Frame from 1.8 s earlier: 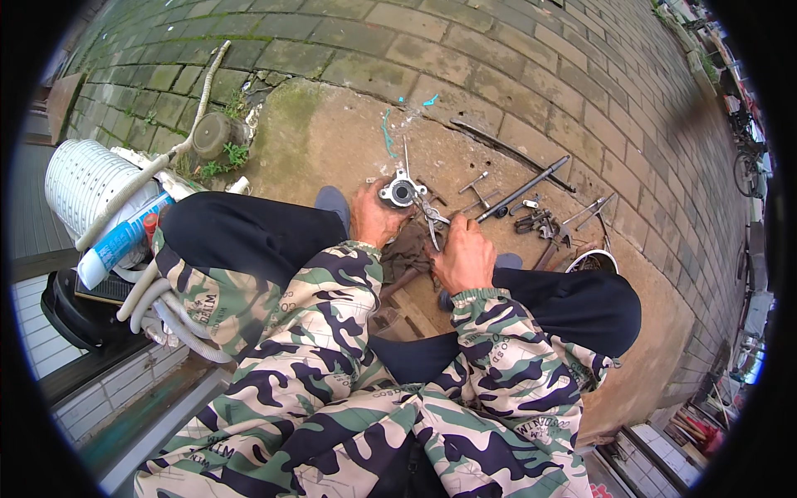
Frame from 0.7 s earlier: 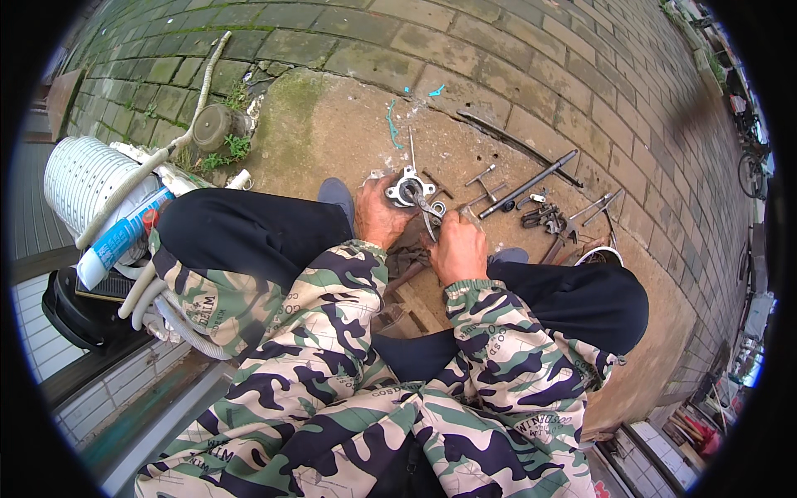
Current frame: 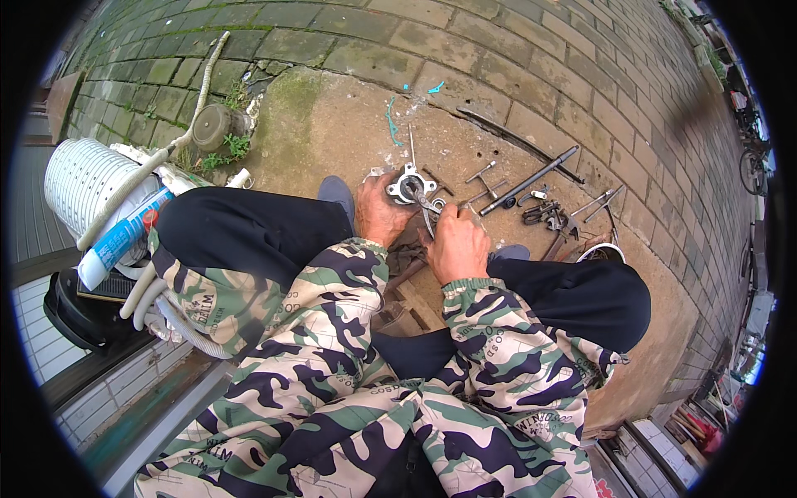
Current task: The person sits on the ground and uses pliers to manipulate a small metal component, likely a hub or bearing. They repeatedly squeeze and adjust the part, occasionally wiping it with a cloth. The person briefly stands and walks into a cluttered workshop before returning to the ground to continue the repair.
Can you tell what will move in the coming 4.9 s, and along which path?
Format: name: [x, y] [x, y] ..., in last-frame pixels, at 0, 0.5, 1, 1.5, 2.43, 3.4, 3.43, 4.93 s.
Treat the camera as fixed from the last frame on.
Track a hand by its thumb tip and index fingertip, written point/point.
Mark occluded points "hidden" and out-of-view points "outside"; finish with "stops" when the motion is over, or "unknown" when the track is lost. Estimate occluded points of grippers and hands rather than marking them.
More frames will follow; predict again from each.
pliers with red handle: [426, 208] [428, 206] [426, 193] [423, 188] [428, 190] [422, 199] [421, 198] [427, 187]
left hand: [418, 204]/[396, 173] [420, 201]/[401, 171] [422, 200]/[402, 170] [426, 200]/[406, 165] [429, 196]/[412, 157] [428, 186]/[410, 159] [428, 186]/[410, 159] [435, 189]/[412, 159]
right hand: [424, 232]/[451, 220] [427, 222]/[446, 200] [436, 214]/[444, 199] [442, 201]/[435, 191] [444, 204]/[435, 186] [425, 220]/[427, 191] [424, 220]/[427, 190] [443, 215]/[435, 186]

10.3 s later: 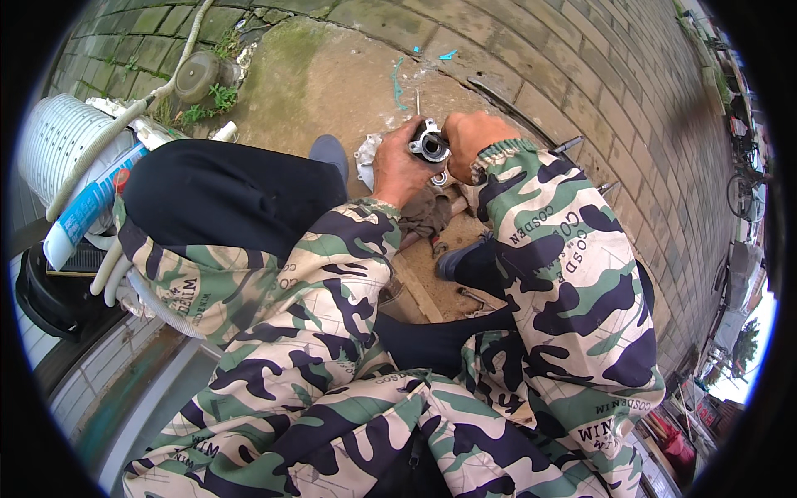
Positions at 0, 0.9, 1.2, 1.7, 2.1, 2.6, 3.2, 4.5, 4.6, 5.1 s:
silver metal bearing housing: [430, 144] [445, 149] [445, 149] [430, 143] [435, 147] [428, 142] [406, 153] [391, 157] stops
pliers with red handle: [443, 148] [470, 156] [468, 166] [458, 161] [464, 157] [464, 151] [434, 161] [404, 164] stops
left hand: [445, 159]/[425, 120] [452, 174]/[455, 128] [443, 163]/[457, 136] [439, 163]/[432, 127] [450, 169]/[437, 129] [446, 166]/[419, 111] [446, 192]/[385, 115] [434, 199]/[373, 131] [426, 201]/[370, 131] [424, 191]/[372, 130]
right hand: [456, 167]/[453, 135] [487, 180]/[492, 167] [485, 189]/[495, 174] [456, 177]/[477, 156] [474, 138]/[482, 141] [508, 99]/[477, 115] [475, 98]/[438, 111] [420, 185]/[409, 152] [417, 187]/[406, 153] [415, 203]/[405, 166]

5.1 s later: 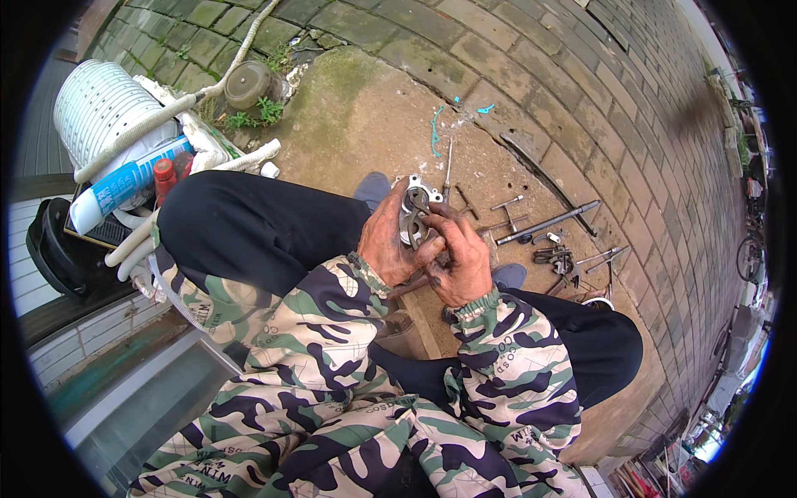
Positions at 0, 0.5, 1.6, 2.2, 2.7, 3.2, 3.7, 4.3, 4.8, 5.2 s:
pliers with red handle: [422, 215] [419, 219] [441, 218] [437, 217] [422, 222] [422, 220] [417, 220] [422, 221] [413, 228] [414, 226]
left hand: [442, 242]/[404, 178] [424, 224]/[394, 179] [429, 243]/[429, 246] [425, 238]/[419, 254] [415, 241]/[413, 252] [415, 238]/[418, 246] [404, 236]/[409, 255] [403, 235]/[417, 232] [403, 228]/[407, 226] [402, 223]/[407, 223]
right hand: [432, 251]/[429, 217] [433, 223]/[434, 207] [447, 241]/[451, 228] [443, 242]/[445, 230] [431, 241]/[431, 239] [432, 235]/[428, 234] [424, 234]/[422, 236] [416, 235]/[414, 242] [405, 262]/[401, 247] [414, 237]/[402, 248]

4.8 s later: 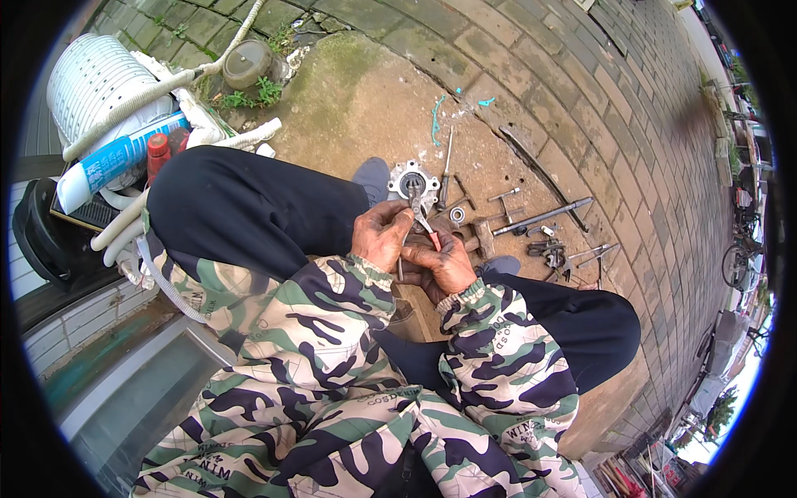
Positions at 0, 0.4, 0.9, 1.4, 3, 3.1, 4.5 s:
left hand: [407, 214]/[410, 212] [405, 209]/[409, 209] [401, 207]/[405, 207] [402, 204]/[409, 204] [405, 195]/[406, 196] [404, 194]/[406, 195] [405, 229]/[404, 205]
right hand: [409, 248]/[405, 233] [419, 223]/[406, 233] [411, 216]/[403, 224] [416, 213]/[401, 223] [409, 219]/[419, 211] [404, 222]/[420, 208] [423, 232]/[425, 199]

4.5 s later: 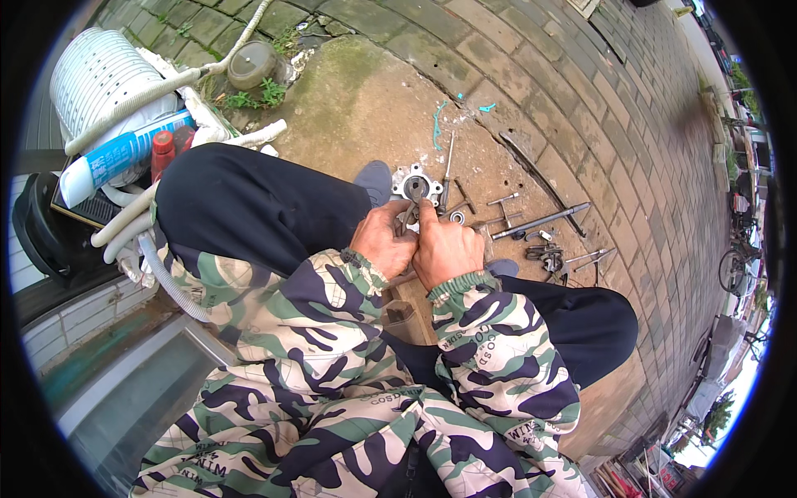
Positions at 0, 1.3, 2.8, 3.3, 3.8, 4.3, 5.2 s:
left hand: [409, 232]/[408, 208] [411, 237]/[411, 209] [410, 242]/[410, 213] [429, 223]/[430, 219] [425, 214]/[432, 216] [440, 219]/[442, 222] [441, 218]/[440, 225]
right hand: [427, 235]/[429, 202] [431, 234]/[425, 200] [426, 238]/[426, 201] [439, 234]/[435, 203] [439, 225]/[447, 215] [441, 230]/[445, 220] [445, 233]/[448, 221]

